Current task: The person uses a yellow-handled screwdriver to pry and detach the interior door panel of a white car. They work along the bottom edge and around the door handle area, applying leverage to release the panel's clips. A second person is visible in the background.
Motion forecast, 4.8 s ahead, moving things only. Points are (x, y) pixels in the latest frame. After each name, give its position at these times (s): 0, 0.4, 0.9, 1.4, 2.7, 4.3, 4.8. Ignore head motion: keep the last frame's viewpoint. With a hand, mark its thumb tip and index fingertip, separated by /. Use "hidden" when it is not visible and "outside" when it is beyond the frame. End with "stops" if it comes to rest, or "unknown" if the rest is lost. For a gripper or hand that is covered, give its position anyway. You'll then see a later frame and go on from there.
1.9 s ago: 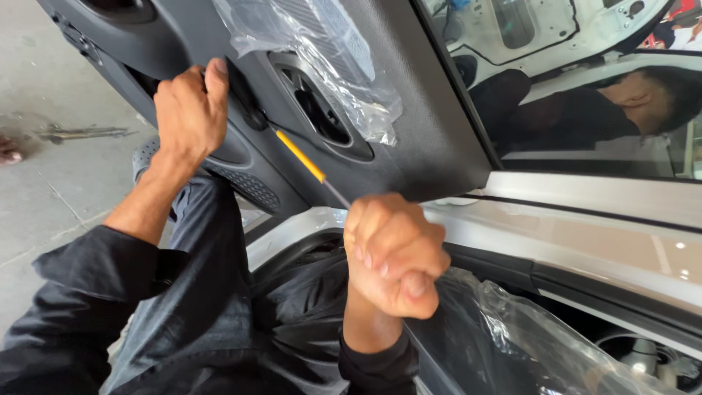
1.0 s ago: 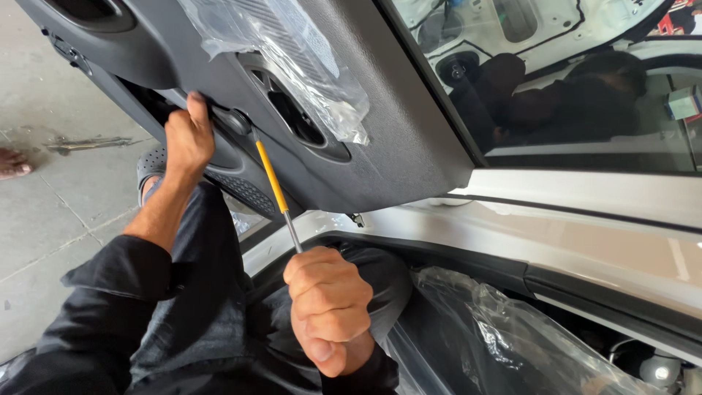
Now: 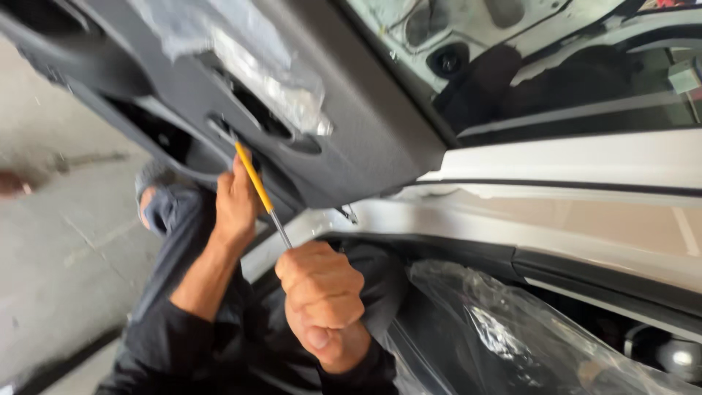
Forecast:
screwdriver with yellow sleeve and green handle: (270, 208) (270, 211) (266, 201) (258, 199) (259, 245) (303, 217) (304, 221)
black window crank handle: (227, 143) (212, 119) (230, 130) (223, 112) (192, 116) (209, 139) hidden
left hand: (238, 155)/(258, 180) (172, 91)/(180, 119) (237, 130)/(229, 151) (193, 89)/(188, 115) (145, 92)/(183, 123) (299, 185)/(315, 227) (381, 230)/(363, 253)
right hand: (312, 337)/(302, 312) (314, 338)/(304, 314) (328, 327)/(311, 302) (312, 323)/(302, 301) (279, 393)/(273, 342) (409, 323)/(356, 271) (395, 310)/(365, 268)

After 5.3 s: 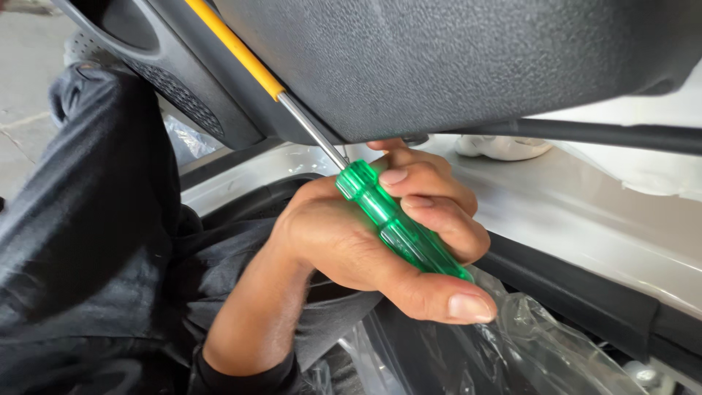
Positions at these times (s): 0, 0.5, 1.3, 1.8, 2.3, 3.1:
screwdriver with yellow sleeve and green handle: (279, 93) (296, 104) (267, 92) (256, 83) (184, 136) (251, 95)
left hand: (416, 152)/(383, 180) outside outside/(198, 14) outside/(194, 9) outside/(198, 32) outside/(210, 32)
right hand: (475, 319)/(403, 212) (370, 172)/(367, 154) (332, 148)/(339, 129) (312, 135)/(322, 131) (149, 216)/(190, 202) (304, 203)/(313, 154)

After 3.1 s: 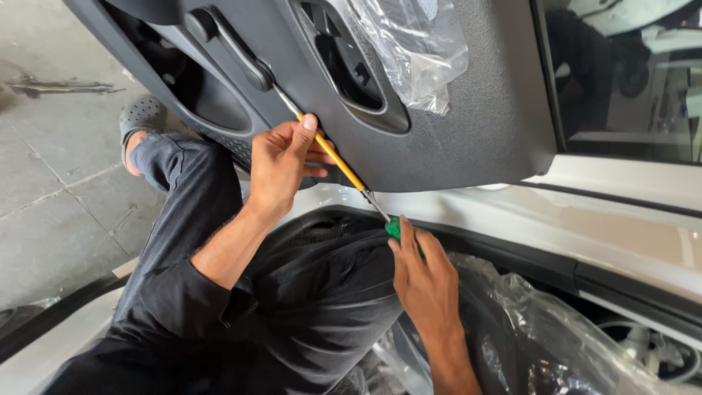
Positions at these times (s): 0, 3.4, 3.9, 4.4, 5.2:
screwdriver with yellow sleeve and green handle: (361, 188) (360, 184) (347, 190) (347, 187) (344, 206)
black window crank handle: (235, 47) hidden hidden hidden (248, 72)
right hand: (393, 248)/(402, 223) (380, 220)/(392, 203) (366, 219)/(374, 204) (364, 220)/(372, 206) (359, 244)/(360, 222)

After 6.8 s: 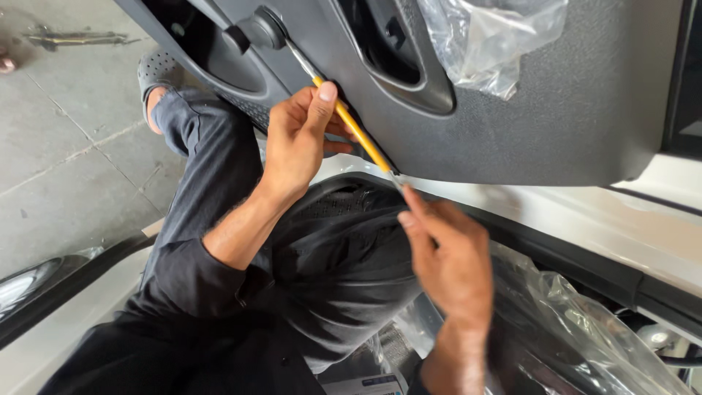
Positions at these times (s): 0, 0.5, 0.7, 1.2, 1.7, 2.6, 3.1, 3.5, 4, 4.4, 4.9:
screwdriver with yellow sleeve and green handle: (386, 169) (377, 167) (378, 168) (393, 165) (393, 156) (399, 166) (386, 158) (380, 137) (390, 183) (371, 189) (373, 182)
black window crank handle: (252, 31) (252, 31) (252, 31) (252, 31) (252, 31) (272, 17) (238, 19) (276, 53) (272, 50) (233, 17) (238, 23)
left hand: (325, 88)/(342, 116) (319, 79)/(341, 101) (319, 80)/(342, 100) (331, 78)/(348, 107) (205, 27)/(223, 49) outside outside/(222, 42) (268, 61)/(284, 109) (247, 50)/(273, 82) outside/(200, 18) outside/(198, 25)
right hand: (401, 216)/(405, 188) (398, 221)/(413, 193) (420, 218)/(399, 212) (419, 211)/(432, 196) (417, 204)/(439, 187) (419, 206)/(442, 193) (408, 199)/(428, 186) (404, 185)/(421, 169) (407, 226)/(408, 205) (390, 229)/(393, 206) (390, 220)/(396, 196)

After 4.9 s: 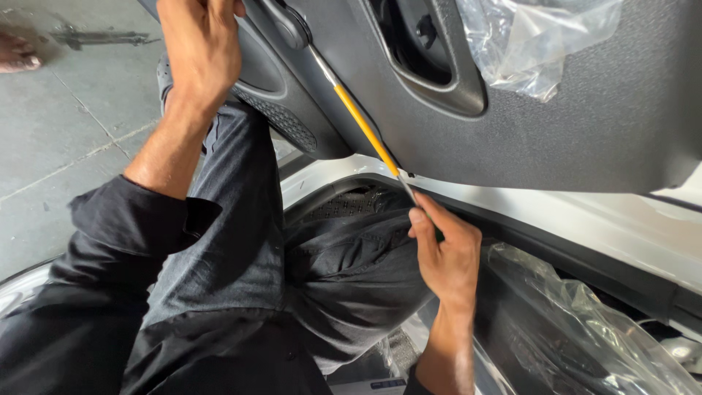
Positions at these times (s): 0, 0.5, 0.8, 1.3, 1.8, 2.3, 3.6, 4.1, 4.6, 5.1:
screwdriver with yellow sleeve and green handle: (396, 172) (394, 167) (388, 160) (385, 161) (377, 158) (386, 156) (391, 161) (388, 163) (389, 169) (377, 176)
black window crank handle: (274, 11) (262, 6) (254, 3) (254, 3) (254, 3) (254, 3) (265, 3) (262, 8) (267, 18) (244, 19)
right hand: (412, 210)/(418, 187) (406, 206)/(413, 188) (404, 200)/(416, 181) (407, 193)/(401, 182) (398, 192)/(394, 186) (416, 191)/(403, 194) (423, 192)/(407, 200) (417, 193)/(401, 198) (417, 202)/(402, 204) (405, 211)/(397, 202)

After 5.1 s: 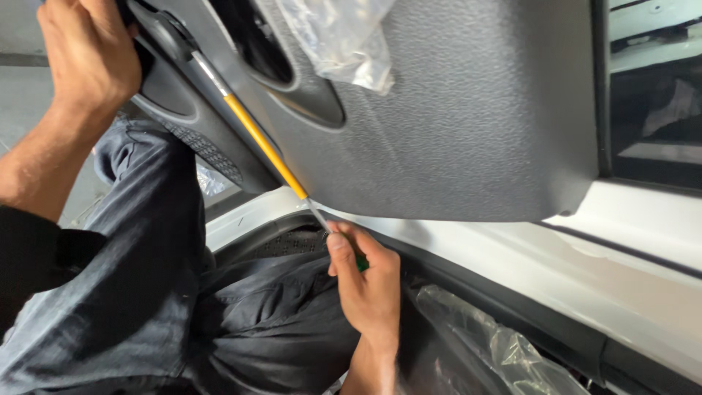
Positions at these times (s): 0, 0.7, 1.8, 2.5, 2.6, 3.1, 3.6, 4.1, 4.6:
screwdriver with yellow sleeve and green handle: (304, 196) (298, 200) (340, 221) (326, 198) (323, 206) (356, 174) (271, 120) (227, 65) (201, 78)
black window crank handle: (150, 18) (167, 13) outside outside outside outside hidden hidden hidden
left hand: outside/(113, 27) outside/(142, 30) (372, 253)/(377, 265) (261, 175)/(268, 157) (182, 96)/(136, 40) outside (182, 88)/(173, 33) (256, 106)/(275, 81) (228, 100)/(241, 77)
right hand: (332, 237)/(329, 228) (315, 247)/(318, 218) outside/(464, 291) (343, 252)/(356, 222) (335, 259)/(344, 225) (397, 261)/(391, 205) (329, 187)/(340, 139) (192, 180)/(299, 97) unknown

